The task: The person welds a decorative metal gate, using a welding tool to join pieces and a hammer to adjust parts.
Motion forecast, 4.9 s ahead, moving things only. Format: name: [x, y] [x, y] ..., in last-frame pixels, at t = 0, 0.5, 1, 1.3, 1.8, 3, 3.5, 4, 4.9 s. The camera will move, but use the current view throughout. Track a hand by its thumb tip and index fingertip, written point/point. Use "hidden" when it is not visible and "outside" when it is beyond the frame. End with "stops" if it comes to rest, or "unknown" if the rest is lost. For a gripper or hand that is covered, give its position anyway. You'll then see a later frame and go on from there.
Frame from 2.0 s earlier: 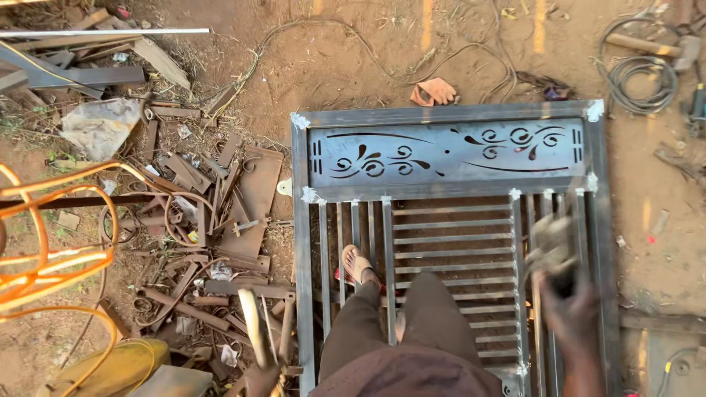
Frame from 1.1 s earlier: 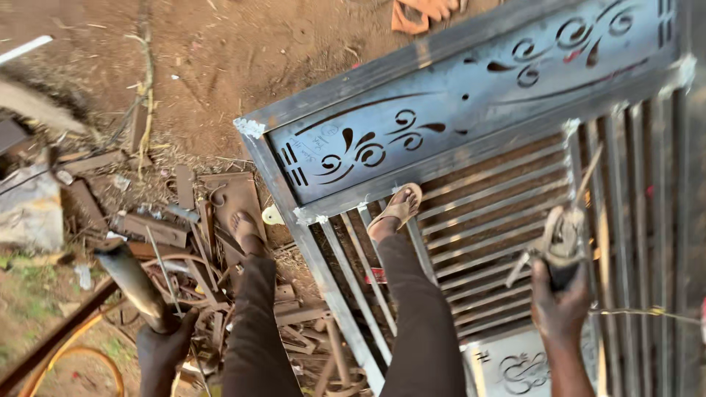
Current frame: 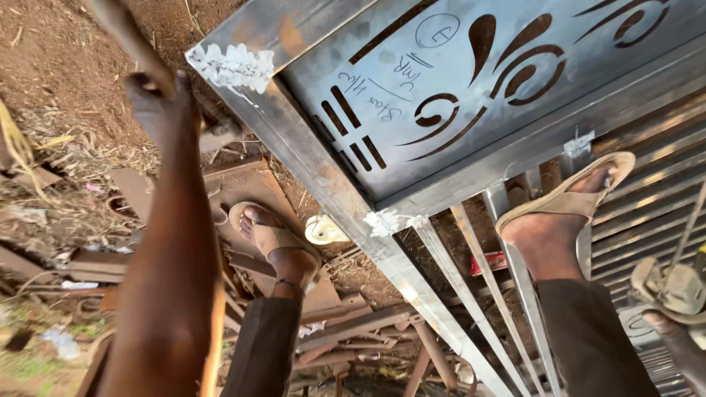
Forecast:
wooden-handled hammer: [149, 61] [155, 49] [155, 49] [155, 49] [155, 49] [155, 49] [74, 42] [117, 41] [117, 41]
welding electrode holder with rod: [673, 292] [642, 290] [646, 295] [623, 271] [666, 255] [606, 262] [616, 271] [613, 266] [616, 271]
left hand: [185, 80]/[140, 77] [337, 123]/[247, 150] [331, 136]/[253, 158] [340, 126]/[313, 136] [329, 106]/[309, 120] [286, 120]/[282, 132] [192, 88]/[115, 88] [304, 127]/[218, 122] [321, 105]/[318, 113]
right hand: [628, 303]/[650, 279] [618, 307]/[641, 275] [631, 318]/[646, 285] [623, 303]/[647, 263] [679, 290]/[681, 243] [595, 291]/[618, 257] [604, 295]/[623, 267] [600, 291]/[621, 262] [609, 297]/[631, 263]

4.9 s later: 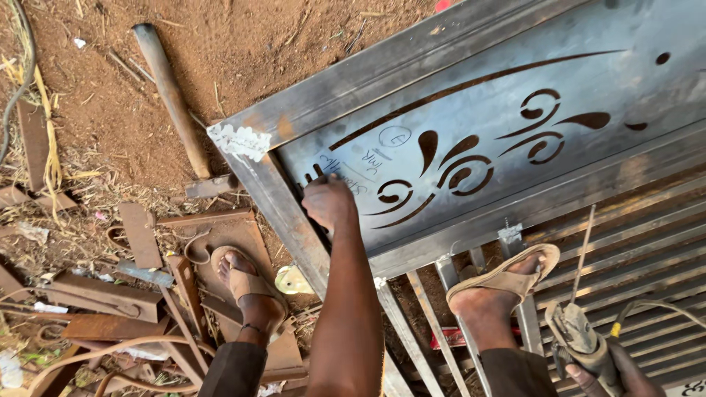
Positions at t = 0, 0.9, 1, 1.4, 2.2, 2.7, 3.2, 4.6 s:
wooden-handled hammer: [176, 114] [176, 114] [176, 114] [176, 114] [176, 114] [174, 118] [148, 159] [275, 243]
welding electrode holder with rod: [579, 340] [590, 347] [591, 347] [591, 348] [578, 339] [593, 334] [574, 333] outside
left hand: [331, 175]/[327, 181] [329, 175]/[324, 179] [328, 179]/[325, 182] [329, 179]/[324, 181] [326, 174]/[317, 180] [227, 195]/[207, 159] [210, 215]/[192, 203] [258, 230]/[237, 228]
right hand: [575, 364]/[591, 333] [587, 371]/[600, 342] [588, 374]/[605, 341] [586, 370]/[604, 339] [575, 364]/[594, 337] [583, 351]/[603, 321] [565, 353]/[575, 317] outside/[454, 378]

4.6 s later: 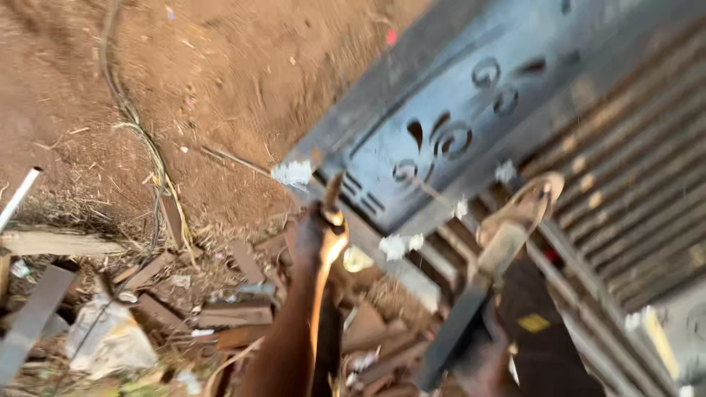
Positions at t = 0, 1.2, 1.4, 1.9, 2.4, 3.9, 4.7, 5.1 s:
wooden-handled hammer: [332, 196] [346, 185] [349, 183] [346, 179] [342, 180] stops
welding electrode holder with rod: [483, 281] [370, 224] [364, 219] [377, 224] [364, 216] [333, 226] [342, 224] [341, 223]
left hand: [333, 208]/[322, 209] [340, 211]/[333, 194] [344, 202]/[333, 190] [343, 190]/[331, 183] [330, 192]/[319, 191] stops
right hand: [495, 299]/[462, 272] [346, 247]/[364, 233] [344, 243]/[360, 228] [358, 229]/[365, 226] [342, 239]/[364, 225] [320, 248]/[343, 230] [330, 249]/[354, 223] [330, 248]/[357, 222]

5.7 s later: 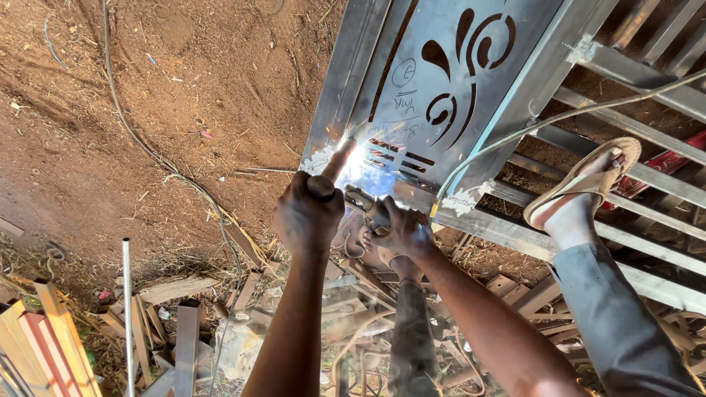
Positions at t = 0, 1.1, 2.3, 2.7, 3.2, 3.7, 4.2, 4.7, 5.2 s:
wooden-handled hammer: [333, 167] [362, 190] [371, 187] [375, 177] [374, 177] [375, 186] [373, 178] [372, 188] [370, 178]
welding electrode holder with rod: [370, 208] [436, 229] [407, 220] [395, 224] [396, 223] stops
left hand: [323, 187]/[315, 192] [352, 216]/[346, 216] [398, 204]/[366, 204] [368, 167]/[367, 185] [358, 182]/[362, 200] [366, 177]/[360, 189] [362, 177]/[360, 192] [363, 177]/[360, 188] [360, 176]/[361, 194]
right hand: [371, 243]/[389, 204] [417, 257]/[438, 234] [395, 239]/[416, 218] [389, 259]/[416, 220] [389, 256]/[417, 215] [391, 252]/[409, 218] [389, 248]/[406, 224] [393, 246]/[411, 219] [389, 245]/[417, 209]

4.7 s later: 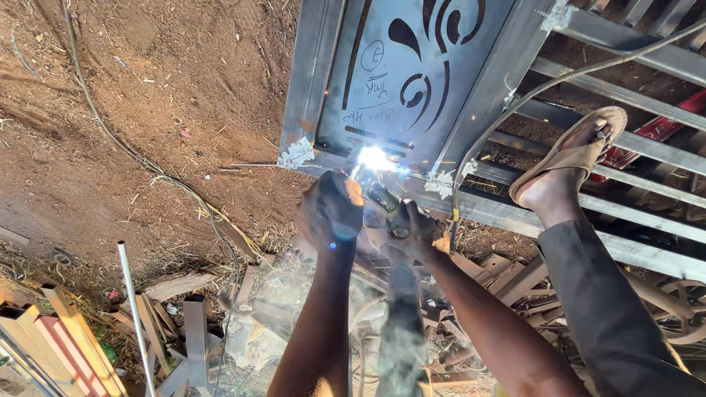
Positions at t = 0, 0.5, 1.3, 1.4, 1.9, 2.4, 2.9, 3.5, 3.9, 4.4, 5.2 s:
wooden-handled hammer: [351, 180] [348, 169] [384, 187] [384, 190] [384, 185] stops
welding electrode holder with rod: [389, 206] [390, 207] [446, 227] [435, 221] [418, 217] stops
left hand: [339, 169]/[340, 181] [336, 168]/[342, 187] [370, 207]/[375, 218] [367, 206]/[372, 220] [367, 199]/[371, 213] [368, 199]/[372, 207] stops
right hand: [387, 236]/[403, 207] [384, 235]/[409, 196] [435, 260]/[456, 237] [431, 256]/[451, 231] [414, 246]/[435, 216] [414, 242]/[432, 219] [413, 247]/[441, 211] [416, 244]/[432, 220] [417, 244]/[433, 216] [419, 231]/[443, 210] [414, 241]/[438, 208]

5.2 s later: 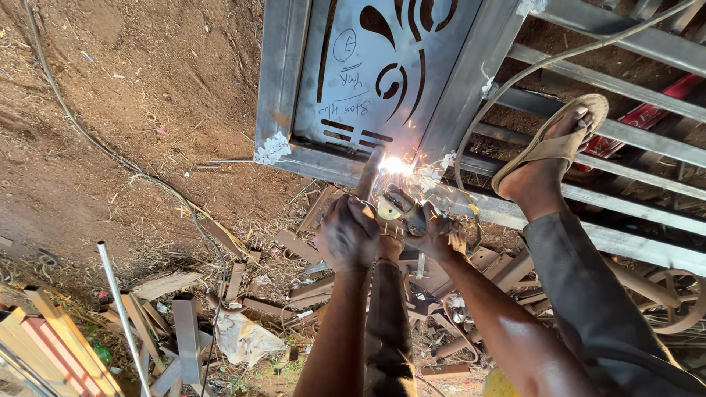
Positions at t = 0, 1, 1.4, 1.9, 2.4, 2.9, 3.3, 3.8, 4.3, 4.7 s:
wooden-handled hammer: [366, 180] [381, 187] [378, 184] [379, 183] [377, 181] [378, 182] [378, 180] [371, 193] [382, 116] [387, 101]
welding electrode holder with rod: [404, 208] [418, 200] [415, 197] [414, 200] [407, 202] [402, 203] [399, 202] [405, 208] [413, 203] [406, 176]
left hand: [352, 198]/[355, 206] [375, 207]/[381, 217] [362, 203]/[368, 208] [364, 199]/[369, 211] [369, 202]/[365, 203] [373, 200]/[360, 194] [365, 189]/[368, 198] [372, 204]/[365, 205] [365, 101]/[363, 145] [366, 84]/[371, 128]
right hand: [401, 237]/[423, 202] [422, 234]/[437, 201] [421, 231]/[434, 194] [421, 229]/[433, 198] [404, 234]/[425, 197] [408, 234]/[424, 202] [399, 230]/[418, 200] [404, 229]/[420, 204] [417, 226]/[430, 196] [410, 199]/[424, 173]

